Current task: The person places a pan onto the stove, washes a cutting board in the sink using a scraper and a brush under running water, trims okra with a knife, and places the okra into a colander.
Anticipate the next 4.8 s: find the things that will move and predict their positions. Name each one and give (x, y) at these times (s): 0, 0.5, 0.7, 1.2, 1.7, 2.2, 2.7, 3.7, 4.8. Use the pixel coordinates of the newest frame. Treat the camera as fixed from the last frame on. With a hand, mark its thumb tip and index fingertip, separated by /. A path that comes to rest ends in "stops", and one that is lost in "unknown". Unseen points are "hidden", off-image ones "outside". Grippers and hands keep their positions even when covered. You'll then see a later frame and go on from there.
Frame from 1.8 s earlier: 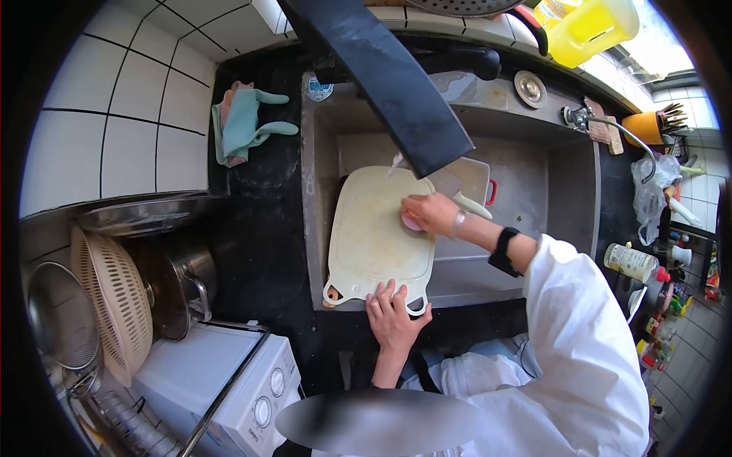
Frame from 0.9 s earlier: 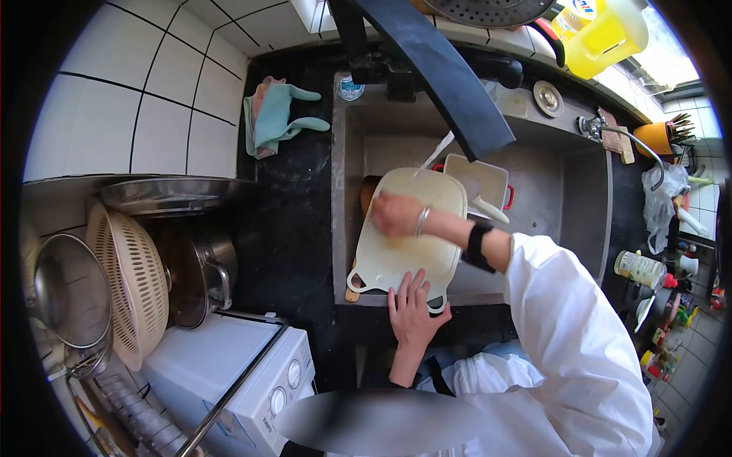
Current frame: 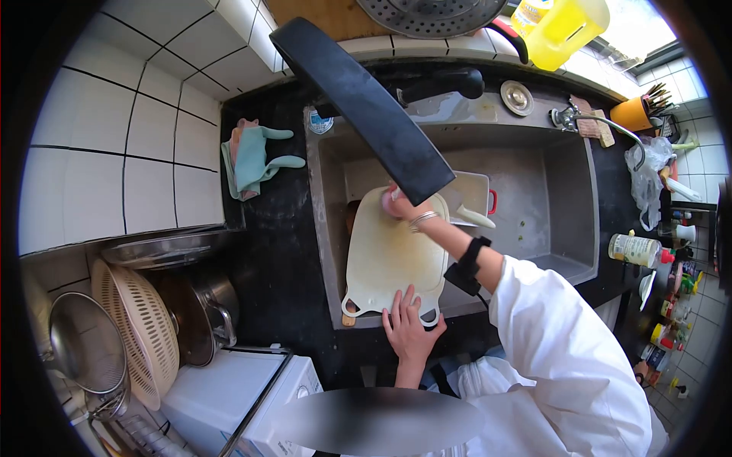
pink round scrub brush: (392, 202) (347, 240) (356, 242) (359, 246) (357, 261) (365, 267) (405, 261) (405, 279) (434, 241)
right hand: (392, 195)/(392, 187) (346, 249)/(344, 247) (358, 254)/(357, 249) (356, 255)/(355, 246) (355, 271)/(356, 263) (367, 279)/(366, 271) (404, 267)/(405, 260) (405, 281)/(403, 273) (440, 260)/(435, 257)

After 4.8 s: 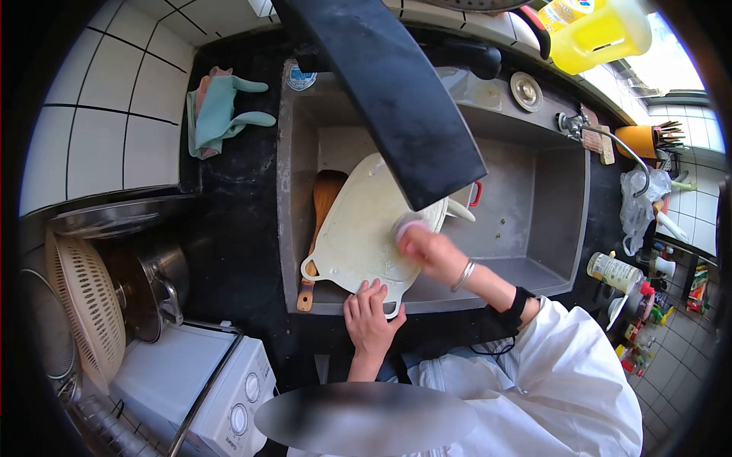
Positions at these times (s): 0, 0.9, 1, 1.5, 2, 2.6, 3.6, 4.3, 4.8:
cream plastic cutting board: (375, 232) (373, 233) (373, 233) (378, 233) (392, 220) (379, 194) (377, 265) (372, 270) (369, 278)
pink round scrub brush: (411, 231) (420, 205) (427, 205) (462, 205) (497, 205) (484, 239) (442, 263) stops
left hand: (400, 304)/(384, 289) (399, 304)/(383, 291) (400, 304)/(385, 291) (400, 306)/(387, 290) (383, 304)/(358, 295) (366, 239)/(369, 237) (346, 317)/(346, 301) (346, 320)/(346, 304) (344, 330)/(343, 314)
right hand: (413, 252)/(409, 248) (413, 194)/(413, 192) (392, 174)/(395, 173) (353, 186)/(356, 184) (512, 199)/(509, 199) (494, 240)/(494, 231) (602, 305)/(598, 301) (579, 298)/(584, 295) (534, 270)/(527, 272)

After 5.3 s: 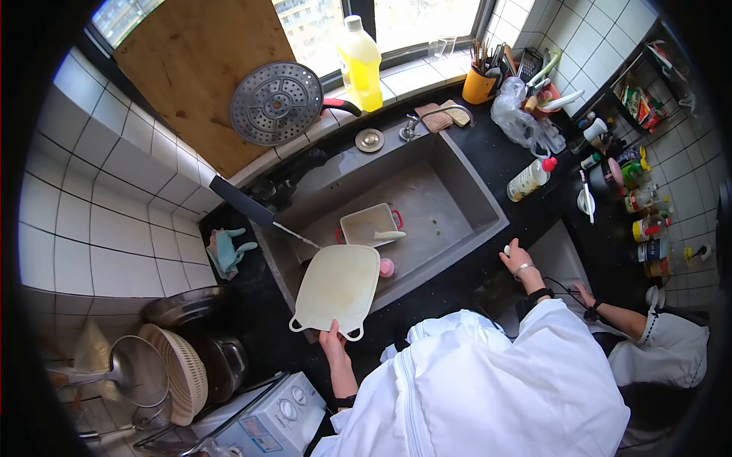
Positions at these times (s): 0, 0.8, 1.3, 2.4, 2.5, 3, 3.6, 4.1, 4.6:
cream plastic cutting board: (337, 288) (324, 294) (321, 296) (327, 296) (328, 296) (330, 296) (332, 293) (332, 294) (321, 283)
peeled garlic cloves: (507, 250) (279, 234) (285, 239) (272, 244) (271, 238) (268, 236) (258, 237) hidden hidden
right hand: (501, 254)/(513, 246) (286, 220)/(282, 227) (289, 221)/(286, 232) (276, 224)/(274, 231) (278, 224)/(276, 229) (277, 233)/(276, 232) (274, 234)/(266, 234) (280, 220)/(285, 228) (271, 220)/(269, 227)

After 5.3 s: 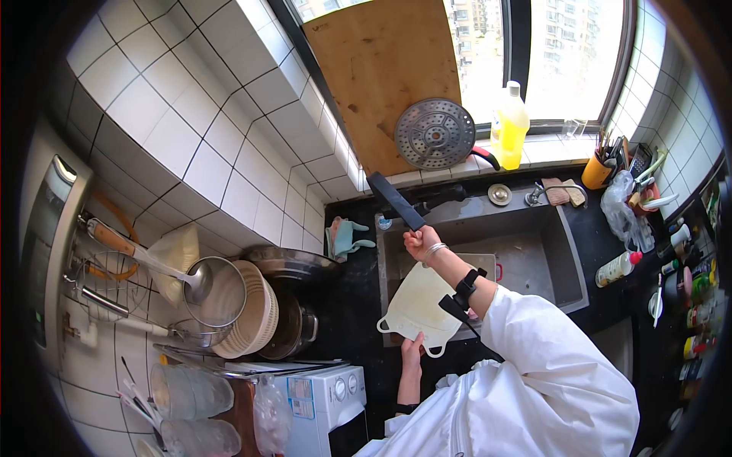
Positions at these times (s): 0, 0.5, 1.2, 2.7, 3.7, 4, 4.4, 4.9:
cream plastic cutting board: (426, 305) (436, 300) (460, 294) (438, 268) (458, 262) (449, 271) (434, 285) (415, 287)
left hand: (421, 333)/(421, 327) (423, 331)/(423, 324) (439, 319)/(438, 310) (416, 300)/(412, 290) (418, 281)/(418, 274) (409, 292)/(410, 287) (396, 304)/(396, 297) (379, 312)/(379, 308)
right hand: (412, 228)/(411, 229) (422, 254)/(423, 253) (605, 331)/(600, 330) (634, 345)/(647, 331) (611, 345)/(618, 330) (605, 341)/(611, 327) (596, 337)/(600, 323) (585, 334)/(586, 323)

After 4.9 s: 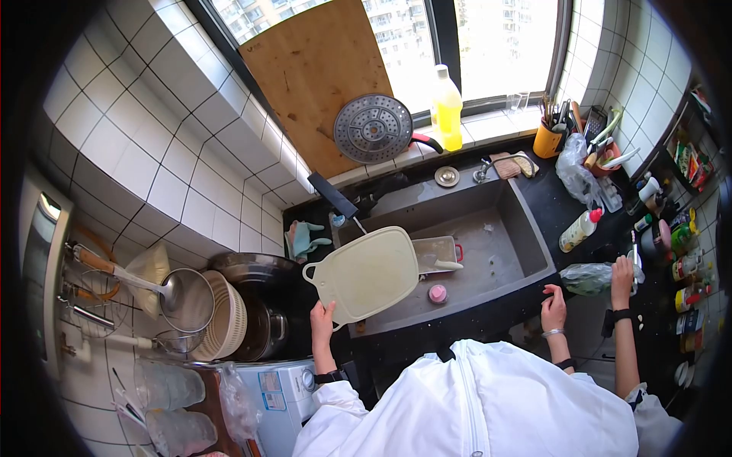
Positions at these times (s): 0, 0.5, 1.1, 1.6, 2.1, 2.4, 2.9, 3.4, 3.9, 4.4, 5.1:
cream plastic cutting board: (365, 274) (356, 281) (351, 282) (355, 276) (358, 275) (361, 273) (358, 283) (354, 285) (355, 281) (349, 278) (349, 276)
left hand: (334, 302)/(334, 298) (325, 308)/(324, 305) (320, 311)/(320, 307) (321, 307)/(321, 304) (325, 305)/(325, 299) (326, 304)/(326, 299) (326, 314)/(327, 309) (323, 316)/(324, 311) (325, 313)/(326, 308) (327, 319)/(327, 312) (329, 319)/(328, 312)
right hand: (551, 299)/(549, 288) (546, 303)/(544, 293) (544, 306)/(541, 295) (453, 267)/(446, 264) (369, 229)/(369, 227) (370, 225)/(371, 226) (372, 236)/(375, 235) (366, 237)/(369, 235) (373, 231)/(373, 230) (377, 252)/(392, 244) (379, 244)/(391, 241)

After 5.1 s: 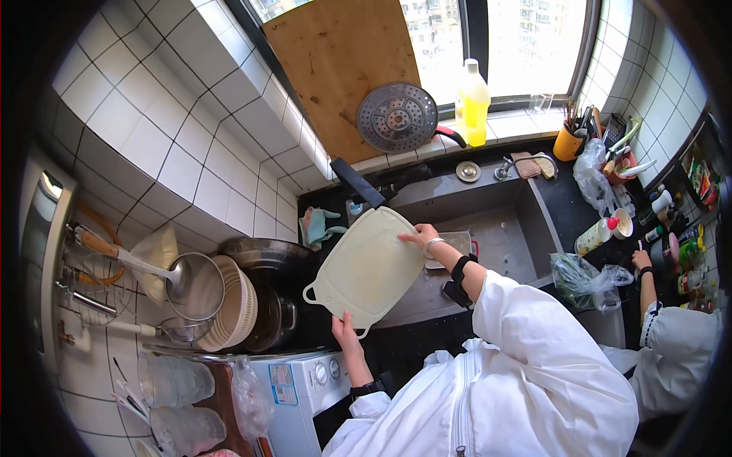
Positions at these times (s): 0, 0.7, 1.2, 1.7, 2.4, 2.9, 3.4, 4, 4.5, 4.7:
cream plastic cutting board: (368, 267) (389, 248) (393, 251) (394, 261) (409, 254) (402, 261) (431, 285) (414, 238) (391, 270) (395, 273)
left hand: (346, 311)/(344, 304) (357, 286)/(356, 279) (359, 287)/(359, 280) (361, 300)/(360, 294) (373, 301)/(373, 293) (366, 307)/(364, 302) (395, 300)/(395, 299) (388, 254)/(391, 249) (360, 305)/(362, 301) (361, 308)/(363, 304)
right hand: (400, 236)/(411, 233) (436, 220)/(433, 217) (428, 229)/(436, 224) (450, 229)/(450, 225) (472, 262)/(454, 238) (498, 240)/(495, 217) (479, 244)/(465, 232) (464, 231)/(452, 216) (400, 201)/(377, 183) (410, 206)/(391, 185)

